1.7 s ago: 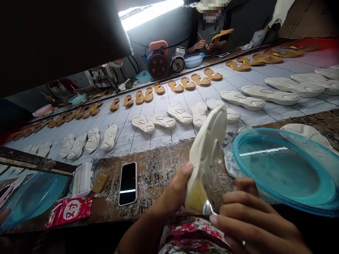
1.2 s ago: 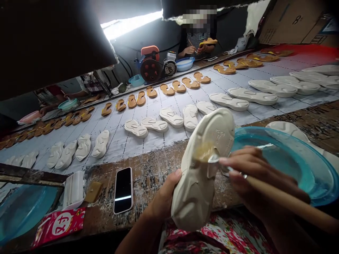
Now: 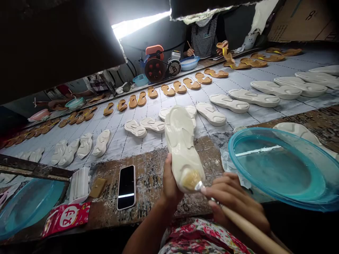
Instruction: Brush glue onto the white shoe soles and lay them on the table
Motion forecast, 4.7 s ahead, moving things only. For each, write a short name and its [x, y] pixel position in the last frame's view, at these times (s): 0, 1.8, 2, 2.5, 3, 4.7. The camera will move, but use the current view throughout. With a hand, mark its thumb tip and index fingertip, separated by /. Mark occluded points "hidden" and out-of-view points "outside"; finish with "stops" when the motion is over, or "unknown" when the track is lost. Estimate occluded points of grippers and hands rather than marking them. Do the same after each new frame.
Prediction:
wooden-handled glue brush: [228, 211] [244, 206] [234, 228] [240, 216] [247, 205] [282, 161]
white shoe sole: [184, 148] [192, 154] [181, 152] [173, 159] [178, 163] [103, 143]
white shoe sole: [153, 125] [153, 125] [153, 125] [153, 125] [153, 125] [138, 130]
left hand: [169, 152]/[188, 147] [191, 160]/[199, 154] [182, 154]/[192, 148] [166, 146]/[189, 142] [167, 148]/[192, 141] [141, 125]/[144, 124]
right hand: [212, 198]/[206, 195] [230, 202]/[221, 197] [220, 212]/[210, 212] unknown

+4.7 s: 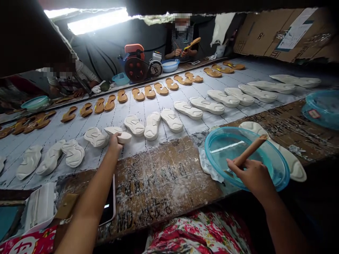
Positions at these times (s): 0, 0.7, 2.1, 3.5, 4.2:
wooden-handled glue brush: [245, 155] [231, 180] hidden [223, 209] [248, 156]
white shoe sole: [118, 134] [186, 175] [178, 170] [163, 159] hidden
left hand: [120, 128]/[124, 127] [173, 173]/[189, 179] [164, 170]/[181, 181] [150, 160]/[172, 154] unknown
right hand: [225, 162]/[231, 164] [213, 175]/[207, 168] unknown

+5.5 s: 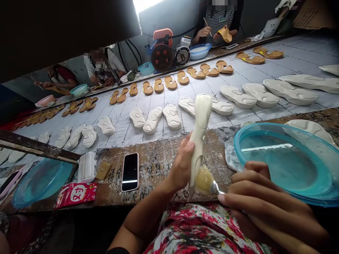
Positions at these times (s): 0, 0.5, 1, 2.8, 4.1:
wooden-handled glue brush: [246, 214] [227, 208] [266, 202] [301, 159] [282, 185]
white shoe sole: [199, 141] [184, 150] [190, 151] [111, 131] [111, 131]
white shoe sole: [153, 120] [153, 120] [153, 120] [153, 120] [218, 150]
left hand: [191, 139]/[203, 135] [168, 137]/[197, 131] [176, 136]/[202, 133] [143, 121]/[144, 121] [200, 166]/[209, 177]
right hand: [243, 229]/[231, 203] [227, 208]/[219, 208] [256, 192]/[247, 191] [264, 158]/[268, 165] [264, 169]/[252, 170]

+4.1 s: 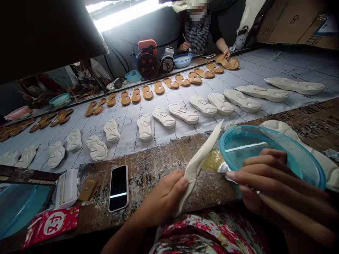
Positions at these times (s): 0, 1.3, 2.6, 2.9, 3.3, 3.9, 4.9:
wooden-handled glue brush: [260, 194] [252, 205] [297, 168] [291, 161] [240, 206] [244, 205] [244, 234]
white shoe sole: [199, 164] [192, 165] [153, 137] [179, 176] [191, 168] [187, 159] hidden
left hand: [188, 177]/[198, 186] [174, 162]/[193, 169] [158, 155]/[168, 146] [171, 162]/[193, 164] [180, 152]/[201, 154] [186, 157]/[198, 159] unknown
right hand: [243, 178]/[233, 180] [232, 192]/[223, 192] [260, 161]/[258, 162] [257, 159]/[258, 166] [219, 196]/[210, 189] [229, 226]/[218, 206] [230, 217]/[220, 220]

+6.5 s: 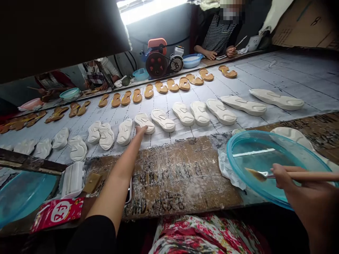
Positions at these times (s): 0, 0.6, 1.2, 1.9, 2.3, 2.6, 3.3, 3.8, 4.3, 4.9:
wooden-handled glue brush: [294, 176] [296, 177] [299, 174] [235, 236] [250, 225] [262, 216] [252, 233] [230, 235] [293, 166] [253, 221]
white shoe sole: [144, 123] [185, 156] hidden [215, 181] [222, 185] [220, 180] [187, 156] [184, 152] [179, 172] [204, 170]
left hand: [144, 121]/[142, 122] [175, 151]/[189, 153] [190, 178]/[206, 195] [189, 170]/[206, 181] [189, 170]/[205, 187] [184, 169]/[206, 181] [165, 154]/[191, 151] [170, 149]/[190, 146] [165, 158]/[184, 155] [187, 148]/[210, 150]
right hand: [270, 168]/[272, 170] [275, 168]/[273, 174] [281, 172]/[271, 169] [232, 241]/[222, 231] unknown

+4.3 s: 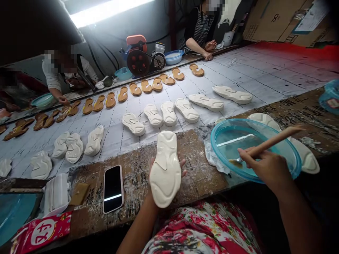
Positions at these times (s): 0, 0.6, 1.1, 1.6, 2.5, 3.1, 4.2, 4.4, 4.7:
wooden-handled glue brush: [263, 146] [230, 201] [236, 195] [198, 213] [230, 194] [222, 226] [257, 168] [267, 155] [262, 146]
white shoe sole: [165, 168] [185, 160] [180, 152] [164, 150] [174, 158] [160, 153] [89, 139] stops
white shoe sole: [153, 115] [153, 115] [153, 115] [153, 115] [153, 115] [153, 115] [153, 115] [153, 115] [133, 125]
left hand: [154, 157]/[172, 151] [172, 143]/[194, 142] [173, 144]/[187, 139] [149, 141]/[155, 129] [158, 140]/[182, 132] [152, 141]/[171, 131] [123, 128]/[127, 129] unknown
right hand: [239, 152]/[244, 155] [208, 192]/[199, 186] [222, 193]/[214, 189] [206, 226]/[202, 212] [212, 194]/[206, 190] [212, 214]/[202, 217] [243, 164]/[238, 164] [240, 155]/[245, 153] [235, 155]/[242, 155]

